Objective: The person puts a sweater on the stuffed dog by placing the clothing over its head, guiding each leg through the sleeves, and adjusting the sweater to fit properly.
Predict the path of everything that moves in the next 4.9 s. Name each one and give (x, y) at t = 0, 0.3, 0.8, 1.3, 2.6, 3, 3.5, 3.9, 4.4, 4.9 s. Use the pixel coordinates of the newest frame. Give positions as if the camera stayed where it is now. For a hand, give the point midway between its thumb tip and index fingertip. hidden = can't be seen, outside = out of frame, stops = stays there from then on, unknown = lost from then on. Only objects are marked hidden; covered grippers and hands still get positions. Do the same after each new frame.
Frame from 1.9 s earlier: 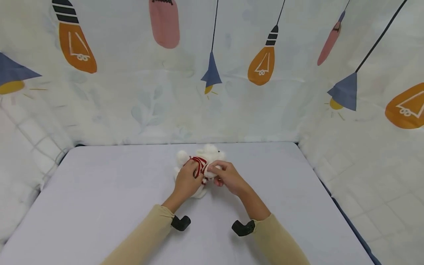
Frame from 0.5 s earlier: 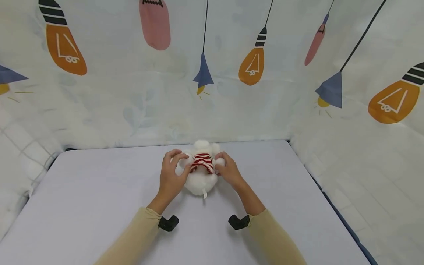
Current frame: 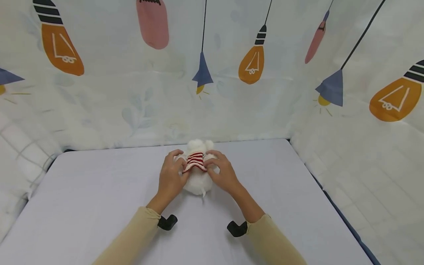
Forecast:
white stuffed dog: (198, 167) (198, 167) (193, 167) (195, 169) (203, 157) (204, 155) (205, 158) (206, 161) (203, 155) (204, 158)
red and white striped sweater: (195, 162) (196, 161) (189, 165) (190, 166) (203, 164) (204, 163) (204, 168) (205, 175) (202, 167) (202, 170)
left hand: (179, 172) (183, 168) (179, 162) (178, 166) (188, 168) (193, 174) (191, 179) (190, 184) (184, 172) (181, 174)
right hand: (199, 168) (195, 170) (187, 169) (194, 163) (203, 168) (202, 172) (202, 178) (202, 184) (205, 174) (205, 179)

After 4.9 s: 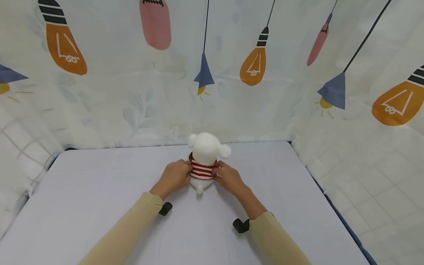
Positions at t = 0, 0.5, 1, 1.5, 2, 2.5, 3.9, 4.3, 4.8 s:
left hand: (181, 174) (183, 170) (183, 170) (190, 174) (192, 183) (193, 180) (192, 168) (191, 173) (191, 168)
right hand: (206, 180) (206, 177) (205, 176) (201, 178) (198, 185) (204, 175) (201, 173) (201, 172) (197, 173)

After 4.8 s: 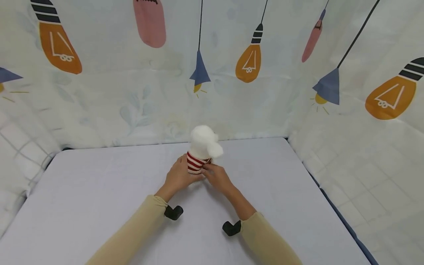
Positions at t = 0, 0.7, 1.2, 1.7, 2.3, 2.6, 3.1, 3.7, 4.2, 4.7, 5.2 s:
white stuffed dog: (201, 151) (190, 157) (191, 156) (189, 155) (193, 149) (193, 149) (190, 150) (194, 150) (194, 150) (194, 150) (189, 150)
red and white striped sweater: (196, 163) (185, 167) (186, 168) (187, 169) (191, 160) (193, 160) (192, 161) (194, 161) (193, 161) (195, 161) (187, 160)
left hand: (188, 166) (168, 156) (176, 175) (177, 170) (169, 156) (172, 158) (176, 159) (178, 163) (178, 165) (179, 165) (170, 164)
right hand: (194, 171) (190, 178) (199, 162) (191, 161) (195, 163) (198, 160) (193, 156) (194, 158) (193, 162) (194, 163) (188, 163)

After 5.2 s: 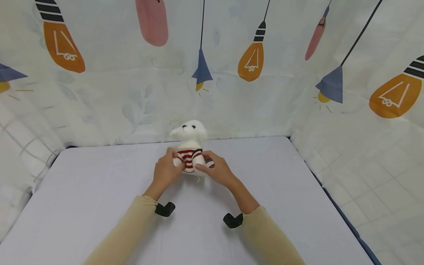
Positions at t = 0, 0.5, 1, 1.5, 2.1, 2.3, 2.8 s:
white stuffed dog: (191, 149) (177, 151) (169, 154) (167, 155) (195, 164) (197, 159) (193, 158)
red and white striped sweater: (189, 159) (180, 156) (174, 154) (169, 157) (189, 171) (194, 171) (193, 169)
left hand: (173, 162) (154, 169) (144, 157) (149, 167) (169, 169) (174, 166) (175, 167)
right hand: (190, 162) (191, 165) (171, 168) (177, 170) (184, 166) (189, 162) (191, 163)

